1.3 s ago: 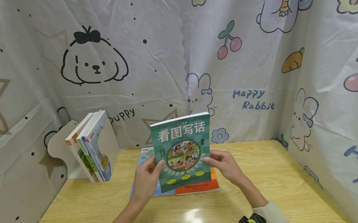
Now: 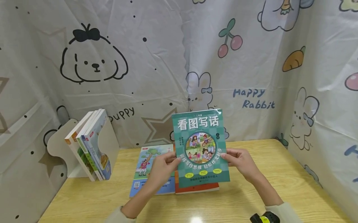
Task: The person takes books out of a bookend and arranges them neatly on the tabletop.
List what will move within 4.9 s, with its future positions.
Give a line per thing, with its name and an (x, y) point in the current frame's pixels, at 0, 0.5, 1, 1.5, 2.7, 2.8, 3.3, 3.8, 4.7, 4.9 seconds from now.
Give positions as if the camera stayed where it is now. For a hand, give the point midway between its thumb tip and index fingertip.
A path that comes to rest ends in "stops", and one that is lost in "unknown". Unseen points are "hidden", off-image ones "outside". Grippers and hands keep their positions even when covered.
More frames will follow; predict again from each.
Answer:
teal book with round cover picture: (200, 148) (210, 150) (217, 151) (222, 154) (227, 161) (228, 161) (230, 165) (232, 165) stops
left hand: (178, 158) (185, 160) (195, 157) (197, 161) (206, 166) (206, 166) (207, 168) (201, 168) (156, 147) (138, 138)
right hand: (215, 151) (222, 152) (228, 153) (234, 156) (239, 162) (239, 162) (242, 163) (244, 163) stops

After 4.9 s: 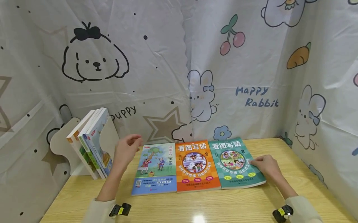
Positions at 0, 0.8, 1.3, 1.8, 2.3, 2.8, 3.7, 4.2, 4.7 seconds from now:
cream book with village illustration: (83, 143) (83, 143) (82, 142) (81, 143) (77, 146) (67, 137) (45, 123) (42, 118) (80, 124)
left hand: (139, 137) (65, 136) (82, 147) (83, 149) (76, 153) (60, 144) (29, 133) (18, 141) unknown

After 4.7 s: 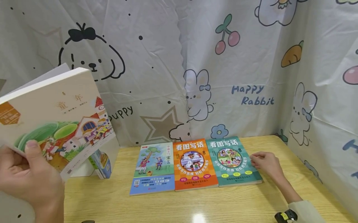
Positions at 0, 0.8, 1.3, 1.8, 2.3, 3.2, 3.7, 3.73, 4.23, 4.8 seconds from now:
cream book with village illustration: (76, 126) (123, 132) (164, 140) (192, 154) (204, 157) (224, 152) (235, 151) (236, 151) (247, 151) (261, 153)
right hand: (244, 155) (230, 152) (221, 154) (212, 153) (217, 154) (239, 148) (249, 148) (250, 148) (261, 148) (273, 148)

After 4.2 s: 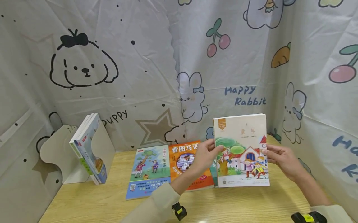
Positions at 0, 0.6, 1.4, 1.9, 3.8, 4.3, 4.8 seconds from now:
cream book with village illustration: (241, 151) (254, 152) (263, 153) (264, 153) (265, 157) stops
left hand: (219, 143) (229, 143) (235, 146) (239, 146) (240, 156) (241, 161) (229, 156)
right hand: (254, 147) (266, 147) (272, 146) (274, 145) (272, 147) unknown

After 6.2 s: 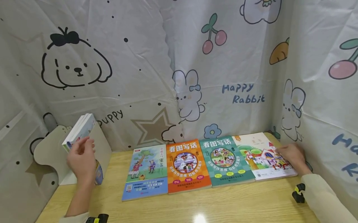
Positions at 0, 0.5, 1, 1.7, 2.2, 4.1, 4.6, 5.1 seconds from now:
green and white JINGDIAN book: (75, 136) (75, 136) (75, 154) (71, 155) (61, 155) (18, 144) (54, 152) (100, 143)
left hand: (90, 137) (70, 149) (77, 155) (77, 161) (62, 165) (4, 146) (59, 139) (100, 139)
right hand: (272, 150) (275, 146) (275, 144) (273, 145) (265, 144) (246, 143) (243, 143) (235, 144)

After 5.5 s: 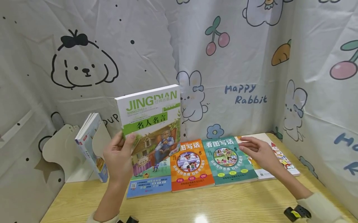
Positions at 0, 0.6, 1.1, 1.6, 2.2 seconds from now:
green and white JINGDIAN book: (151, 130) (189, 139) (214, 146) (221, 150) (236, 157)
left hand: (132, 136) (168, 134) (190, 140) (197, 142) (211, 155)
right hand: (233, 142) (226, 144) (225, 143) (232, 150) (258, 159)

